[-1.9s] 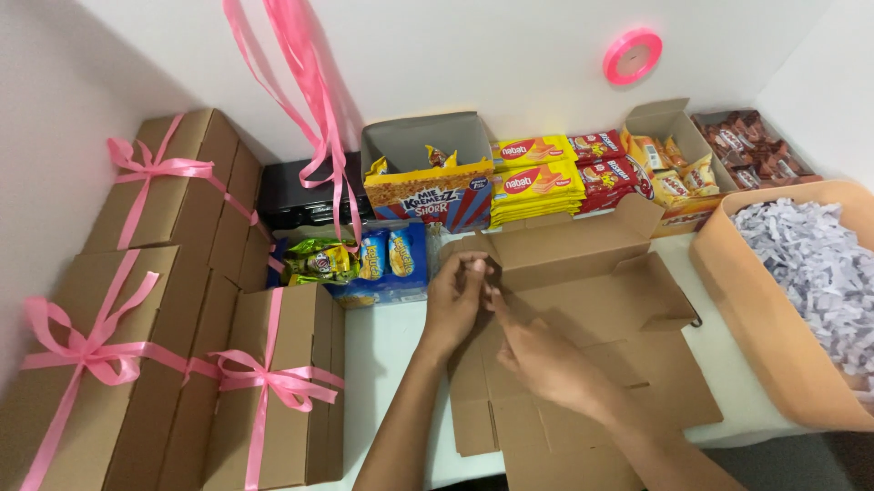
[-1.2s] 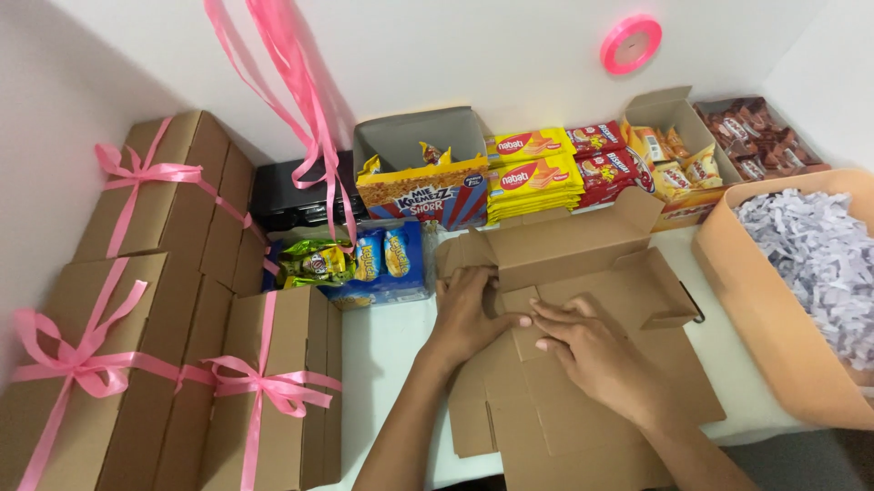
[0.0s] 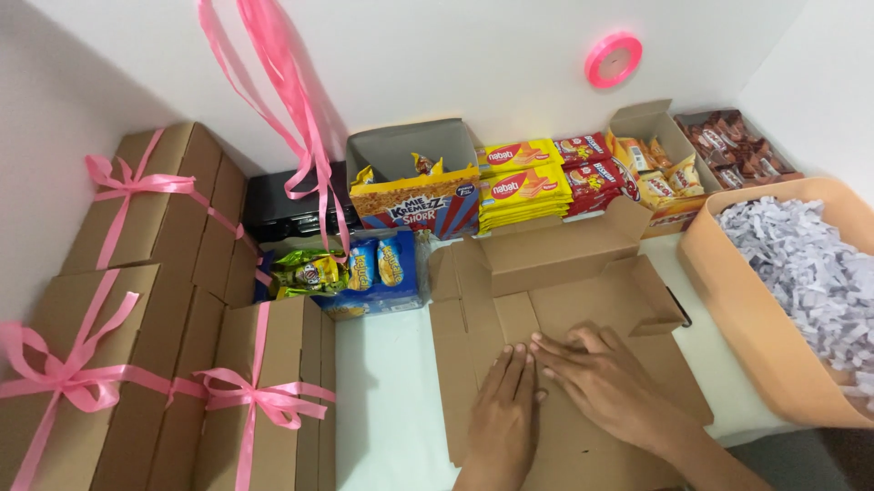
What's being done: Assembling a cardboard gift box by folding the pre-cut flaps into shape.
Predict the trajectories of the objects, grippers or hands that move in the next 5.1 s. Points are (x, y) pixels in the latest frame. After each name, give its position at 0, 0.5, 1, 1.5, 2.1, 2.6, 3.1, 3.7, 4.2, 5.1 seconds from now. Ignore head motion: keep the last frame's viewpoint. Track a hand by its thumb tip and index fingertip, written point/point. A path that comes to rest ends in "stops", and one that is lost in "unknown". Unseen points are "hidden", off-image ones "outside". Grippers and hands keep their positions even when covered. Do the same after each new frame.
right hand: (551, 372)/(536, 360) (540, 331)/(521, 306) (542, 336)/(524, 314) (556, 374)/(536, 345) (538, 350)/(514, 329) (518, 323)/(494, 308) (529, 350)/(505, 339) (535, 349)/(507, 341) (538, 319)/(515, 301) (541, 344)/(523, 328)

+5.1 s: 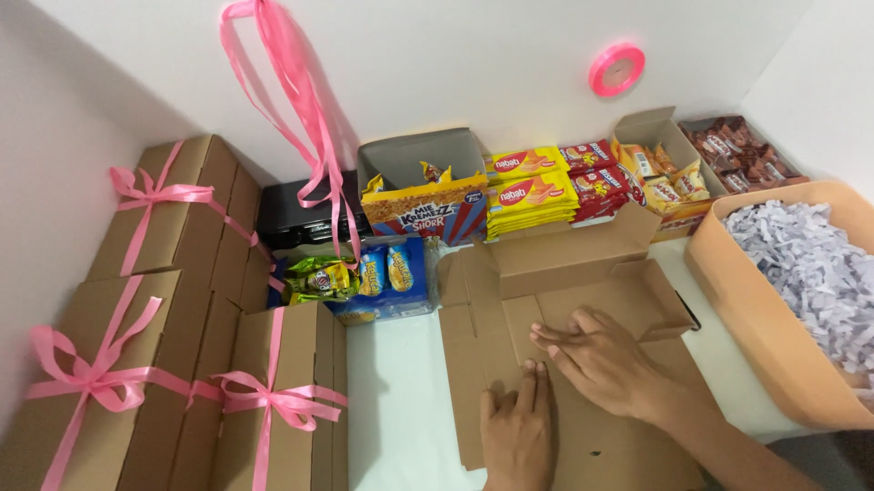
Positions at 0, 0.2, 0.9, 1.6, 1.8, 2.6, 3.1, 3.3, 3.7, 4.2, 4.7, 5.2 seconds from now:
brown pre-cut cardboard box being folded: (576, 319) (575, 319) (577, 319) (582, 318) (588, 317) (597, 314) (570, 280) (560, 265) (553, 273) (553, 279) (556, 268) (555, 264)
left hand: (531, 400)/(538, 366) (541, 403)/(550, 370) (538, 405)/(548, 370) (526, 405)/(546, 366) (520, 399)/(522, 362) (526, 276)/(507, 295) (505, 254)/(492, 235) (491, 243)/(472, 215) (479, 257)/(471, 233) (475, 265)/(470, 242) (485, 260)/(486, 252) (487, 261)/(488, 258)
right hand: (550, 349)/(532, 333) (543, 345)/(525, 335) (528, 331)/(504, 314) (544, 321)/(525, 303) (595, 351)/(582, 315) (632, 455)/(629, 409) (586, 390)/(587, 372) (570, 365)/(576, 352) (589, 362)/(604, 349) (593, 352)/(611, 331) (597, 317)/(614, 302) (572, 325)/(565, 313)

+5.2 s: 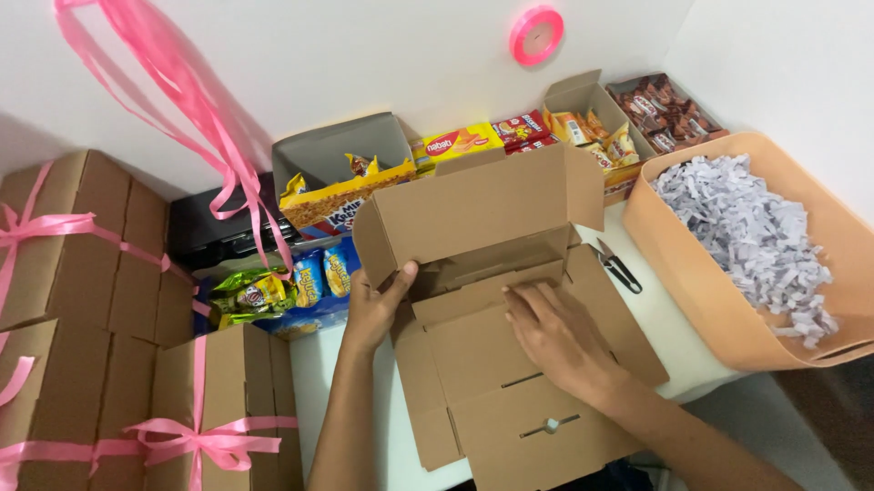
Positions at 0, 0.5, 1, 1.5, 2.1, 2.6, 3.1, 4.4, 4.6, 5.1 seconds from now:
left hand: (418, 257)/(419, 253) (422, 260)/(421, 258) (429, 262)/(414, 239) (448, 296)/(425, 254) (448, 302)/(404, 232) (425, 244)/(398, 239) (424, 241)/(400, 238) (425, 241)/(401, 238) (424, 245)/(398, 237) (426, 249)/(396, 245)
right hand: (514, 311)/(506, 299) (499, 316)/(486, 291) (491, 317)/(460, 295) (477, 317)/(464, 314) (504, 302)/(517, 270) (471, 313)/(482, 295) (528, 314)/(532, 319) (462, 326)/(465, 337) (430, 337)/(442, 352) (521, 316)/(519, 317)

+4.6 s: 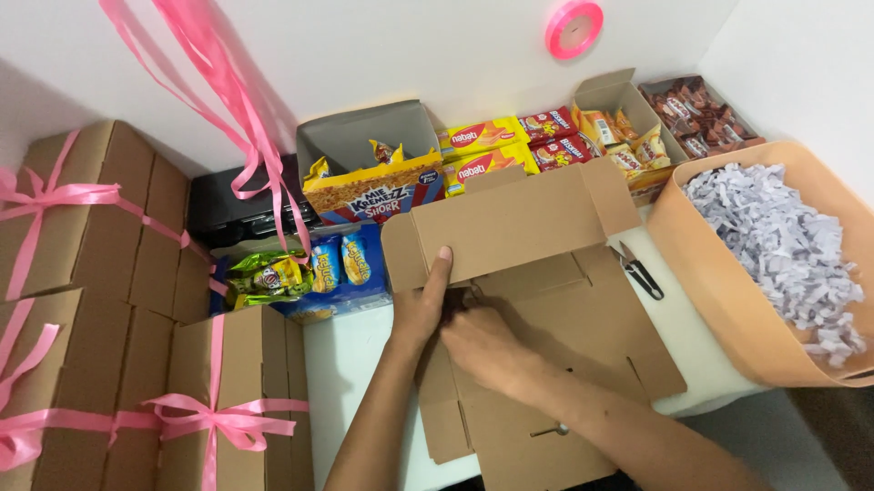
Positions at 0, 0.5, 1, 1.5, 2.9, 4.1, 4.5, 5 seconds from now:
right hand: (448, 331)/(459, 347) (542, 316)/(539, 317) (473, 324)/(477, 336) (504, 313)/(508, 330) (540, 309)/(538, 316) (448, 329)/(455, 338) (517, 315)/(522, 328) (477, 333)/(483, 350)

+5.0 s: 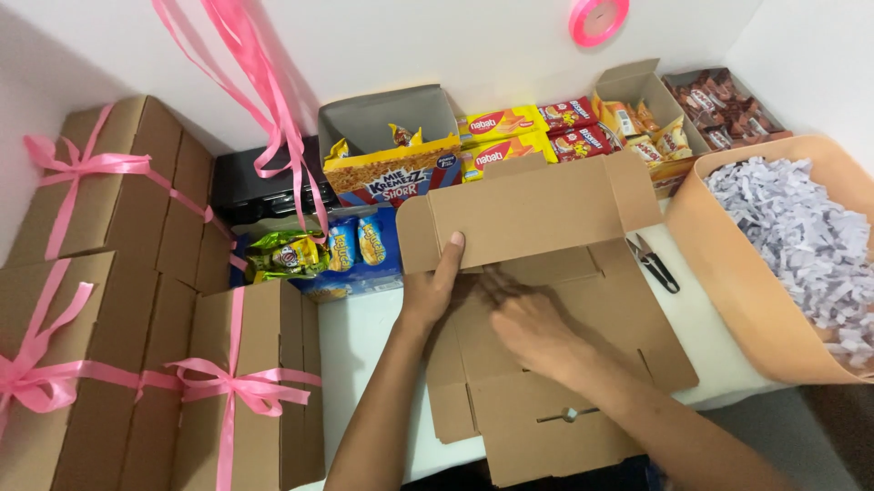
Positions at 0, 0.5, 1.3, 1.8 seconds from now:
brown pre-cut cardboard box being folded: (530, 243) (529, 243) (523, 240) (510, 234)
left hand: (463, 225)/(442, 211) (467, 223)/(443, 207) (441, 215)/(448, 212) (379, 259)/(375, 232)
right hand: (490, 319)/(496, 336) (477, 308)/(484, 324) (612, 157)/(582, 155) (591, 162)/(612, 202)

